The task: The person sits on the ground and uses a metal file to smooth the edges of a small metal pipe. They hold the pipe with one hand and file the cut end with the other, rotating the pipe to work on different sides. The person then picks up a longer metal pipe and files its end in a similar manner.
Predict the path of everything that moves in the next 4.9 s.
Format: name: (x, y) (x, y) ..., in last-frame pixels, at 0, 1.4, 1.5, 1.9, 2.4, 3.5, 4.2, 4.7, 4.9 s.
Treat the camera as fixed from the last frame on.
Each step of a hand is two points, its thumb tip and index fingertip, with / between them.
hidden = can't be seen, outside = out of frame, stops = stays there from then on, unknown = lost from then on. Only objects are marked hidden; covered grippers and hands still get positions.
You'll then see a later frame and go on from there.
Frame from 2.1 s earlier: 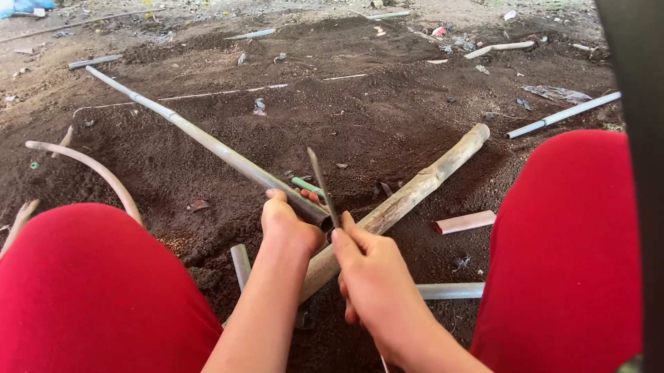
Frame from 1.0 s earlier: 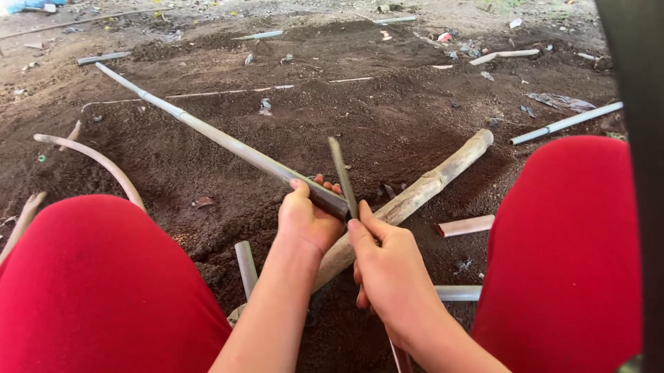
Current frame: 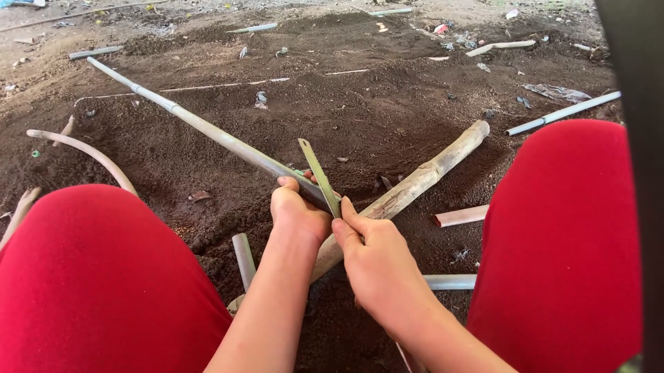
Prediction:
long gray pipe: (216, 135) (212, 140) (210, 140) (205, 143) (201, 141) (202, 142) (203, 144) (206, 142) (214, 142)
hacksaw blade: (337, 212) (348, 195) (333, 212) (314, 227) (316, 220) (306, 226) (309, 219) (317, 219) (371, 206)
left hand: (283, 178)/(299, 173) (261, 189)/(284, 183) (247, 188)/(284, 183) (249, 203)/(282, 201) (245, 177)/(286, 185) (242, 185)/(292, 181) (258, 173)/(294, 187) (263, 175)/(288, 191) (272, 178)/(294, 183)
right hand: (342, 227)/(344, 212) (356, 209)/(348, 196) (342, 216)/(327, 231) (323, 242)/(315, 227) (320, 236)/(316, 217) (308, 246)/(319, 216) (311, 237)/(316, 214) (316, 234)/(322, 210) (373, 215)/(357, 225)

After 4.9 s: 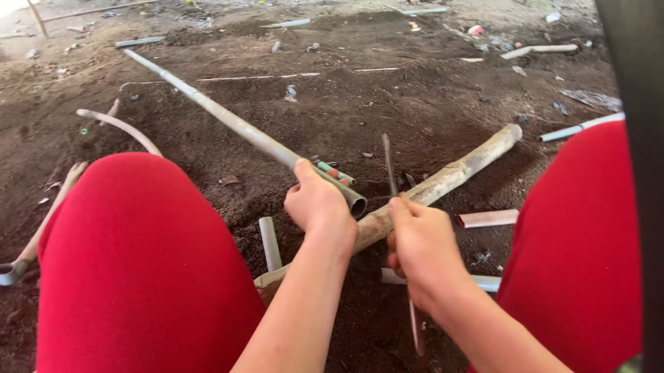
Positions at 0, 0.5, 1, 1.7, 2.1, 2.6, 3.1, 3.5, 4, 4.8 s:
long gray pipe: (244, 128) (231, 130) (239, 128) (228, 131) (233, 130) (236, 131) (233, 133) (230, 133) stops
hacksaw blade: (395, 196) (337, 209) (363, 191) (331, 214) (340, 208) (342, 191) (348, 194) (342, 199) (337, 210) (340, 197)
left hand: (298, 165)/(318, 171) (282, 164)/(311, 175) (293, 167)/(318, 169) (275, 170)/(297, 169) (283, 171)/(304, 168) (280, 169)/(307, 168) (269, 172)/(300, 162) (269, 149)/(301, 163) (279, 167)/(307, 178) (267, 171)/(299, 173)
right hand: (397, 204)/(381, 214) (336, 226)/(339, 202) (369, 204)/(353, 199) (333, 230)/(334, 213) (342, 222)/(340, 206) (352, 206)/(331, 222) (355, 200)/(336, 217) (348, 208)/(330, 225) (339, 223)/(338, 207) (348, 204)/(335, 221)

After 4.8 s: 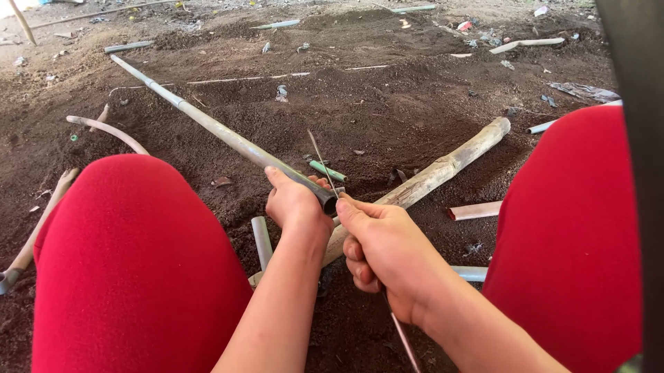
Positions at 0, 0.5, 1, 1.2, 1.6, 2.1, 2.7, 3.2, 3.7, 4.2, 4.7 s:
long gray pipe: (223, 133) (224, 134) (225, 134) (227, 134) (226, 134) (225, 134) (225, 131) (226, 130) (225, 130) (226, 123) (222, 112)
hacksaw blade: (337, 197) (340, 199) (341, 201) (343, 201) (343, 204) (344, 207) (358, 213) (349, 219) (354, 219) (345, 187) (364, 185)
left hand: (264, 172)/(296, 174) (264, 175)/(299, 170) (266, 176)/(301, 174) (270, 176)/(303, 175) (268, 180)/(302, 177) (267, 180)/(301, 178) (267, 175)/(301, 171) (266, 170)/(302, 165) (265, 171)/(301, 166) (282, 135)/(295, 137) (258, 140)/(287, 111)
right hand: (345, 204)/(332, 222) (349, 204)/(347, 223) (350, 210)/(334, 212) (347, 209)/(330, 205) (353, 210)/(344, 206) (353, 206)/(350, 208) (362, 194)/(367, 214) (354, 211)/(361, 234) (356, 200)/(356, 228) (349, 196)/(339, 168) (365, 194)/(365, 163)

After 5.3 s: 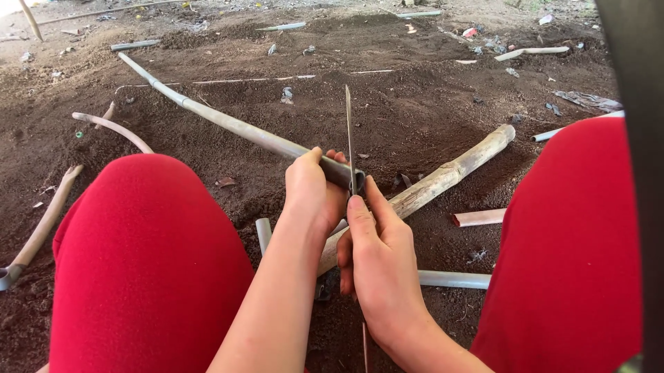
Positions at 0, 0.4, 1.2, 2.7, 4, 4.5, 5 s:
hacksaw blade: (354, 193) (361, 185) (351, 200) (348, 194) (348, 200) (344, 203) (338, 197)
left hand: (313, 152)/(321, 151) (301, 140)/(326, 145) (278, 155)/(305, 175) (282, 148)/(306, 167) (278, 143)/(297, 165) (278, 142)/(297, 161) (285, 142)/(304, 161)
right hand: (356, 204)/(342, 168) (365, 197)/(352, 163) (357, 210)/(340, 202) (347, 205)/(344, 203) (338, 212)/(344, 196) (338, 216)/(338, 170) (334, 213)/(336, 177)

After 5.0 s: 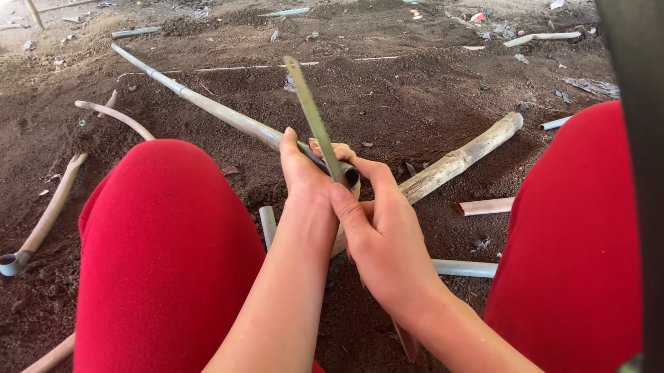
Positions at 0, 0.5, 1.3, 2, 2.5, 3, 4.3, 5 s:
long gray pipe: (233, 117) (231, 118) (232, 119) (228, 120) (234, 126) (237, 148) (217, 172) (219, 167)
hacksaw blade: (341, 182) (341, 186) (342, 182) (344, 178) (352, 179) (353, 230) (352, 262) (352, 250)
left hand: (287, 129)/(307, 148) (278, 127)/(297, 143) (282, 132)/(303, 144) (281, 138)/(301, 150) (293, 147)/(313, 161) (323, 206)/(336, 209) (286, 222)/(302, 228) (282, 238)/(309, 223)
right hand: (338, 198)/(339, 163) (338, 202)/(335, 150) (340, 197)/(347, 175) (350, 189)/(335, 176) (358, 191)/(345, 200) (351, 243)/(353, 267) (343, 267)/(342, 284) (351, 262)/(347, 288)

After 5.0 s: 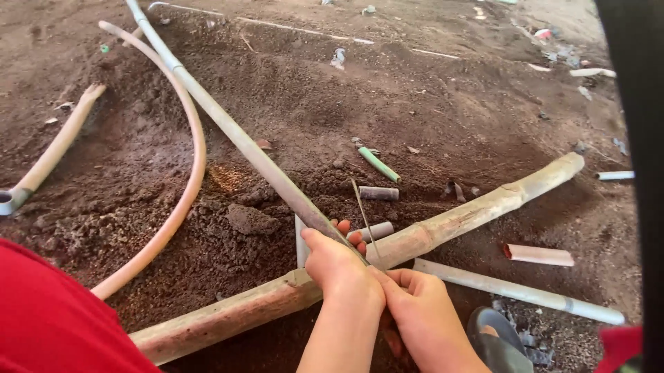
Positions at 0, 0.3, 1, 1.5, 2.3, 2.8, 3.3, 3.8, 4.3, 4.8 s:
long gray pipe: (244, 143) (233, 142) (216, 102) (218, 97) (213, 93) (212, 84) (216, 76) (236, 63) (254, 53) (248, 48)
hacksaw blade: (379, 259) (376, 269) (338, 229) (310, 224) (316, 219) (330, 221) (334, 221) (356, 198) (365, 170) (363, 170)
left hand: (303, 233)/(334, 222) (289, 230)/(329, 220) (288, 192)/(293, 201) (291, 213)/(297, 193) (250, 188)/(269, 180) (274, 163)/(293, 159) (282, 156)/(301, 159) (313, 124)/(332, 146) (318, 98)/(343, 122) (307, 88)/(329, 114)
right hand: (377, 273)/(368, 299) (362, 272)/(363, 290) (322, 235)/(325, 238) (314, 237)/(313, 217) (328, 231)/(300, 221) (326, 251)/(329, 174) (334, 248)/(343, 169) (353, 232)/(367, 158) (364, 208)/(378, 139) (363, 201)/(373, 130)

